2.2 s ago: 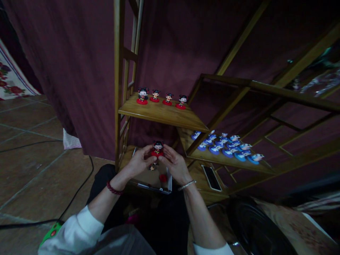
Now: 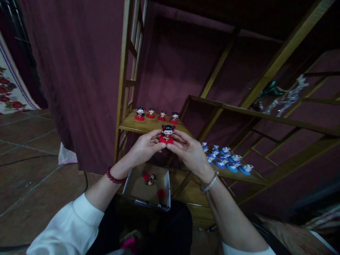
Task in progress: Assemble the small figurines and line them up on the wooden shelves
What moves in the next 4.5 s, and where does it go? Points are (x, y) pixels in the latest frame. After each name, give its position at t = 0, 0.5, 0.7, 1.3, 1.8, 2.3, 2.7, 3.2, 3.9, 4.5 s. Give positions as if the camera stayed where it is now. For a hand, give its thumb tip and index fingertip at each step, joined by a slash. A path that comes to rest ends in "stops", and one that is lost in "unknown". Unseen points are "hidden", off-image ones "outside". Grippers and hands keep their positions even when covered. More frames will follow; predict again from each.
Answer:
black-haired doll figurine on a red base: (167, 135) (166, 125) (163, 124) (159, 122) (159, 121) (158, 122) (157, 120) (156, 117) stops
left hand: (168, 146)/(168, 131) (164, 134)/(164, 125) (162, 131)/(160, 126) (158, 128)/(156, 125) (157, 126)/(156, 125) (154, 126)/(156, 126) (157, 132)/(157, 128) (161, 132)/(157, 126) (163, 130)/(157, 124) (163, 130)/(156, 123)
right hand: (168, 145)/(170, 130) (165, 134)/(168, 123) (163, 132)/(166, 121) (158, 130)/(160, 119) (157, 130)/(156, 120) (157, 129)/(157, 119) (156, 128)/(157, 117) (154, 125)/(156, 115) stops

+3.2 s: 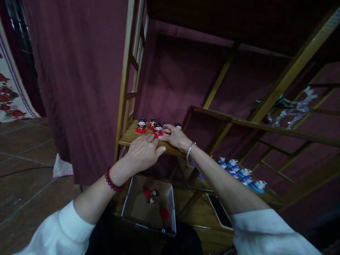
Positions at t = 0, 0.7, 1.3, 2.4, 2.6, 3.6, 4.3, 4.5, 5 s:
right hand: (157, 139)/(158, 127) (155, 137)/(158, 127) (155, 137)/(157, 128) (157, 136)/(157, 129) (157, 136)/(157, 129) (157, 136)/(157, 130) (165, 138)/(163, 131) stops

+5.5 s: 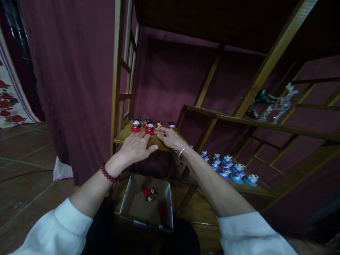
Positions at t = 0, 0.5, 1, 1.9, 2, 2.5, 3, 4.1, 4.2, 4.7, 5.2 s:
left hand: (158, 146)/(152, 136) (158, 146)/(152, 136) (157, 146)/(151, 136) (159, 148)/(150, 136) (158, 148)/(150, 137) (158, 148)/(150, 136) (159, 151)/(151, 137) (144, 152)/(139, 130) (144, 152)/(139, 130) (144, 150)/(139, 130) (144, 149)/(141, 135)
right hand: (157, 136)/(152, 130) (157, 136)/(152, 130) (156, 136)/(152, 130) (156, 136)/(152, 130) (155, 136)/(152, 131) (155, 136)/(152, 130) (155, 136)/(152, 130) (143, 134)/(136, 132) (142, 133)/(136, 132) (143, 134)/(137, 133) (149, 135)/(142, 130)

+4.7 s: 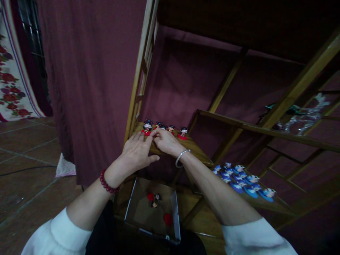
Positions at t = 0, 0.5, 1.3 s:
left hand: (158, 157)/(153, 134) (159, 156)/(156, 141) (171, 184)/(174, 183)
right hand: (157, 139)/(150, 137) (164, 142)/(157, 136) (179, 181)/(172, 181)

